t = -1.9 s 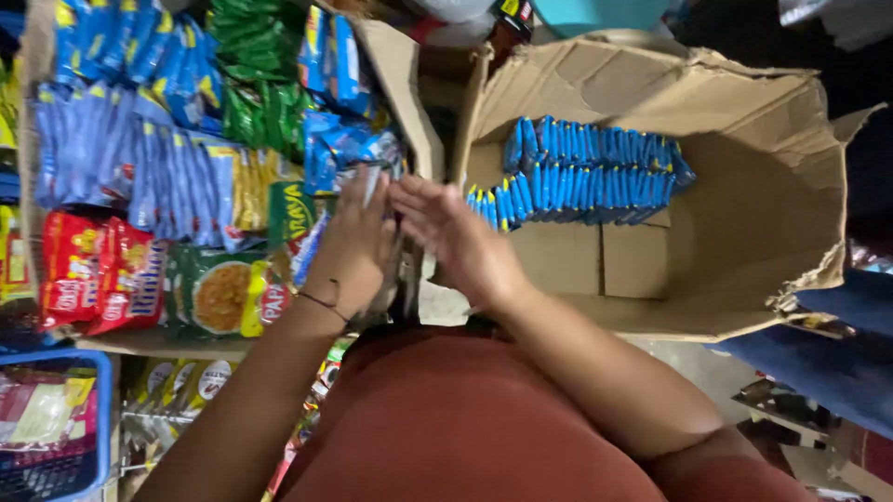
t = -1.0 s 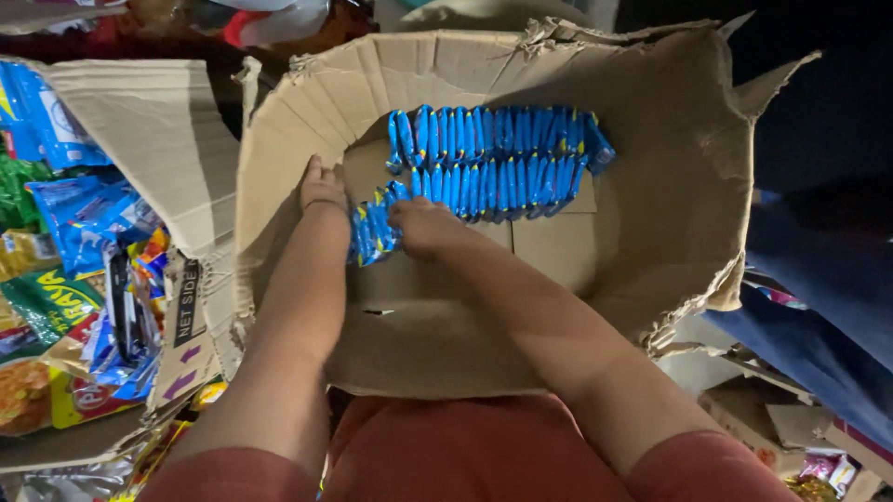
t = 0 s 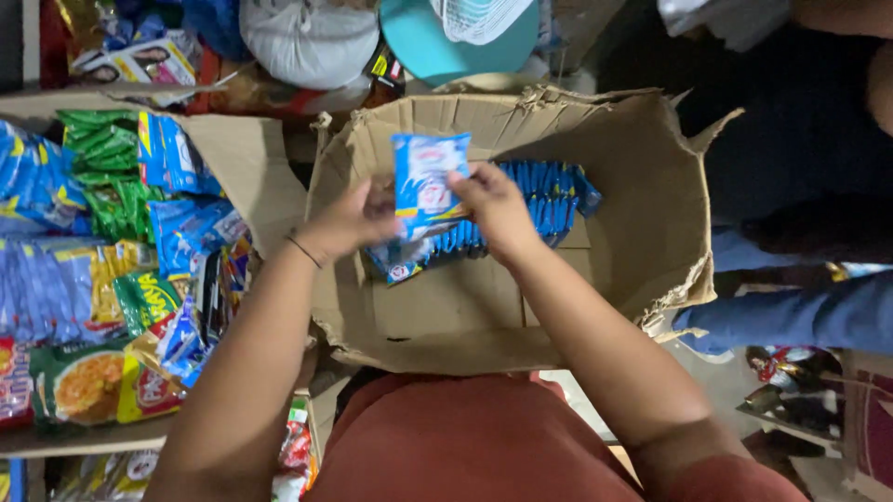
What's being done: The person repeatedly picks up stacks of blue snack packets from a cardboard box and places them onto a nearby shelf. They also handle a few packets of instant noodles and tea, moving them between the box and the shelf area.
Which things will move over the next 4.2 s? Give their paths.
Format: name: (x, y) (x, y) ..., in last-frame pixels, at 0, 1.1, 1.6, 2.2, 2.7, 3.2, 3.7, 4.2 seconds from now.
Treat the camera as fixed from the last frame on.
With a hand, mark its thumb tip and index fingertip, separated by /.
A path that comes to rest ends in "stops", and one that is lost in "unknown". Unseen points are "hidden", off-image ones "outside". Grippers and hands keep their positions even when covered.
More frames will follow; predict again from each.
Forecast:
bunch of blue snack packets: (426, 188) (458, 206) (546, 156) (479, 210) (546, 166) (501, 205) (542, 178) (494, 192)
left hand: (392, 209)/(404, 175) (445, 207)/(447, 174) (453, 237)/(449, 215) (467, 201)/(471, 179) (465, 226)/(461, 213) (449, 186)/(463, 173) (473, 261)/(471, 221) (411, 196)/(440, 170)
right hand: (445, 182)/(443, 181) (474, 206)/(501, 167) (577, 163)/(559, 140) (494, 215)/(526, 161) (577, 172)/(547, 155) (520, 203)/(512, 178) (596, 163)/(538, 149) (572, 175)/(517, 164)

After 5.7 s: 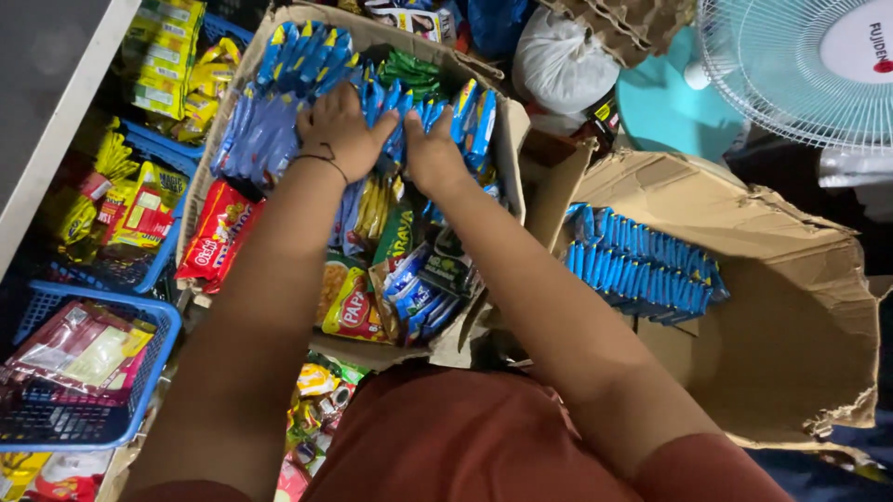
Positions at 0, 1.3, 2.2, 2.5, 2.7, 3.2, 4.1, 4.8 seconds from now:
bunch of blue snack packets: (395, 114) (376, 132) stops
bunch of blue snack packets: (603, 272) (603, 272) (640, 282) (617, 286) (626, 269) (684, 258) (701, 274) (745, 273)
left hand: (397, 119)/(346, 76) (579, 144)/(595, 117) (606, 270)/(608, 264) (603, 285)/(609, 277) (602, 272)/(621, 241) (631, 270)/(636, 255) (711, 273)/(688, 228) (639, 267)/(646, 253)
right hand: (406, 122)/(428, 108) (648, 186)/(638, 172) (611, 265)/(593, 291) (605, 274)/(596, 276) (641, 274)/(634, 269) (765, 268)/(753, 250) (724, 293)/(751, 265) (864, 285)/(817, 258)

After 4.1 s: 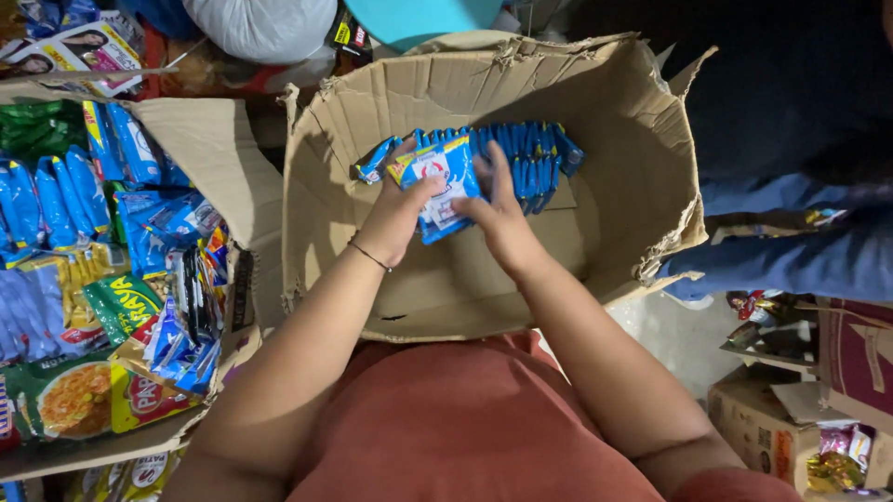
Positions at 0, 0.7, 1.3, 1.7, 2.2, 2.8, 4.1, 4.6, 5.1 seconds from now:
bunch of blue snack packets: (440, 187) (476, 164) (452, 194) (492, 139) (439, 206) (483, 170) (372, 184) (101, 278) (101, 276)
left hand: (439, 184)/(415, 139) (411, 199)/(416, 177) (408, 166)/(419, 140) (421, 212)/(423, 195) (393, 169)/(423, 163) (430, 238)/(446, 189) (346, 228)/(290, 182) (37, 345)/outside (13, 334)/outside
right hand: (459, 200)/(486, 147) (510, 146)/(486, 126) (463, 188)/(466, 150) (550, 126)/(505, 110) (456, 201)/(466, 157) (545, 151)/(503, 140) (429, 192)/(399, 136) (102, 327)/(145, 254) (92, 305)/(121, 271)

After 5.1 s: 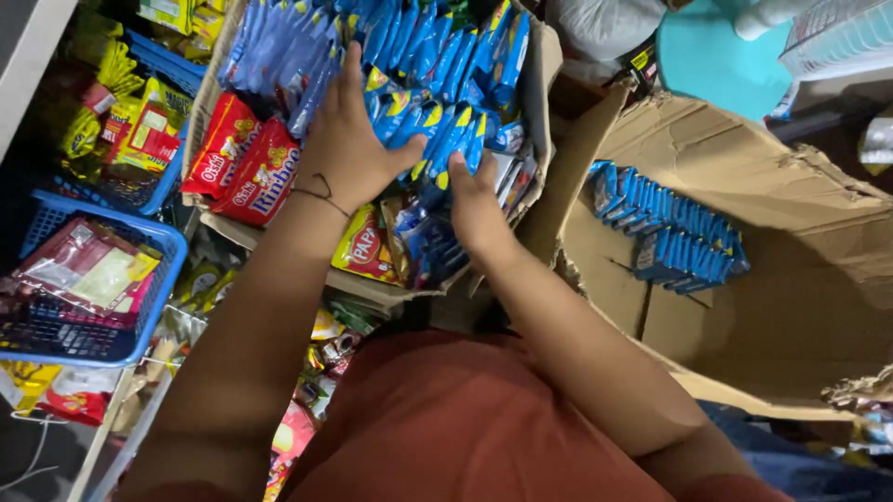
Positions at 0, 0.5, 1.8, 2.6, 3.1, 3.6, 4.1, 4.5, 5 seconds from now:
bunch of blue snack packets: (423, 135) (419, 141) (353, 174) stops
bunch of blue snack packets: (638, 197) (638, 197) (638, 197) (638, 197) (665, 203) (721, 192) (708, 226) (712, 222) (778, 197)
left hand: (419, 142)/(347, 41) (415, 122)/(352, 33) (534, 131)/(535, 74) (580, 189)/(578, 183) (629, 201)/(633, 198) (690, 248)/(687, 179) (683, 223)/(695, 202) (726, 218)/(715, 172) (685, 247)/(683, 223)
right hand: (458, 155)/(465, 142) (440, 175)/(476, 150) (631, 152)/(645, 119) (590, 234)/(586, 231) (647, 211)/(672, 185) (774, 182)/(737, 186) (760, 220)/(744, 226) (748, 222)/(764, 203) (859, 206)/(838, 190)

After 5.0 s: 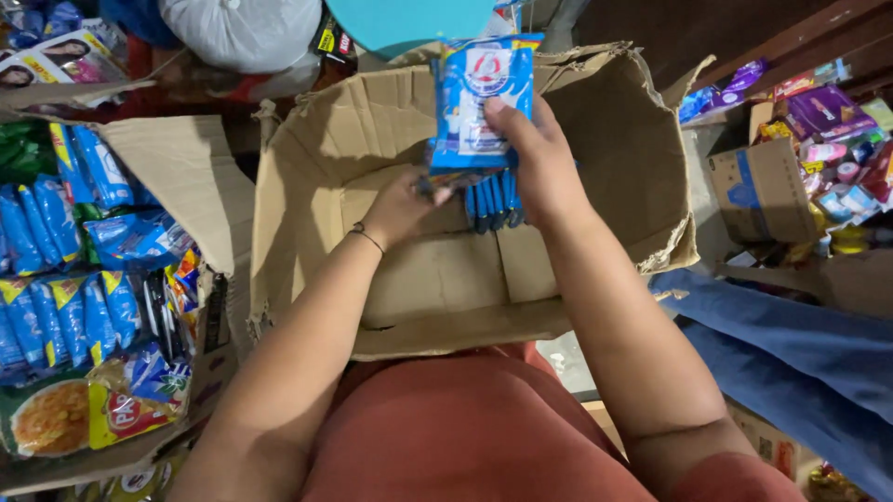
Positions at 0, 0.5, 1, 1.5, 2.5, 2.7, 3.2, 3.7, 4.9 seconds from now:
bunch of blue snack packets: (480, 109) (483, 148) (468, 147) (501, 103) (455, 143) (485, 82) (470, 135) (473, 160) (505, 163)
left hand: (446, 198)/(440, 170) (427, 138)/(454, 121) (436, 144)/(452, 110) (439, 162)/(438, 147) (397, 107)/(428, 97) (330, 110)/(382, 65) (410, 152)/(420, 140) (421, 148)/(439, 129) (368, 146)/(433, 137)
right hand: (494, 108)/(486, 90) (501, 150)/(498, 132) (482, 147)/(485, 108) (533, 102)/(519, 67) (457, 159)/(472, 105) (507, 93)/(483, 57) (504, 127)/(473, 115) (488, 169)/(465, 148) (604, 144)/(538, 118)

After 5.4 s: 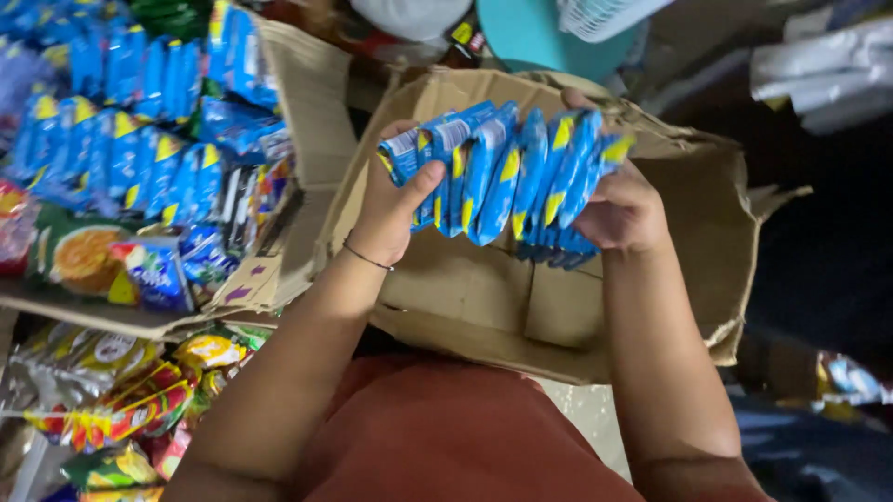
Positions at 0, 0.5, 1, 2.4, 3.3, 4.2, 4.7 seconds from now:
bunch of blue snack packets: (502, 170) (208, 204) (170, 215) (209, 193) (120, 234) stops
bunch of blue snack packets: (557, 247) (557, 247) (557, 247) (557, 247) (557, 247) (512, 223) (486, 150)
left hand: (436, 165)/(419, 120) (84, 183)/(6, 131) (40, 208)/outside (158, 206)/(34, 99) (508, 239)/(496, 217) (504, 204)/(494, 210) (468, 133)/(440, 104)
right hand: (591, 187)/(567, 95) (254, 224)/(228, 166) (187, 210)/(182, 177) (203, 186)/(218, 184) (533, 202)/(532, 193) (539, 210)/(545, 216) (518, 142)/(537, 142)

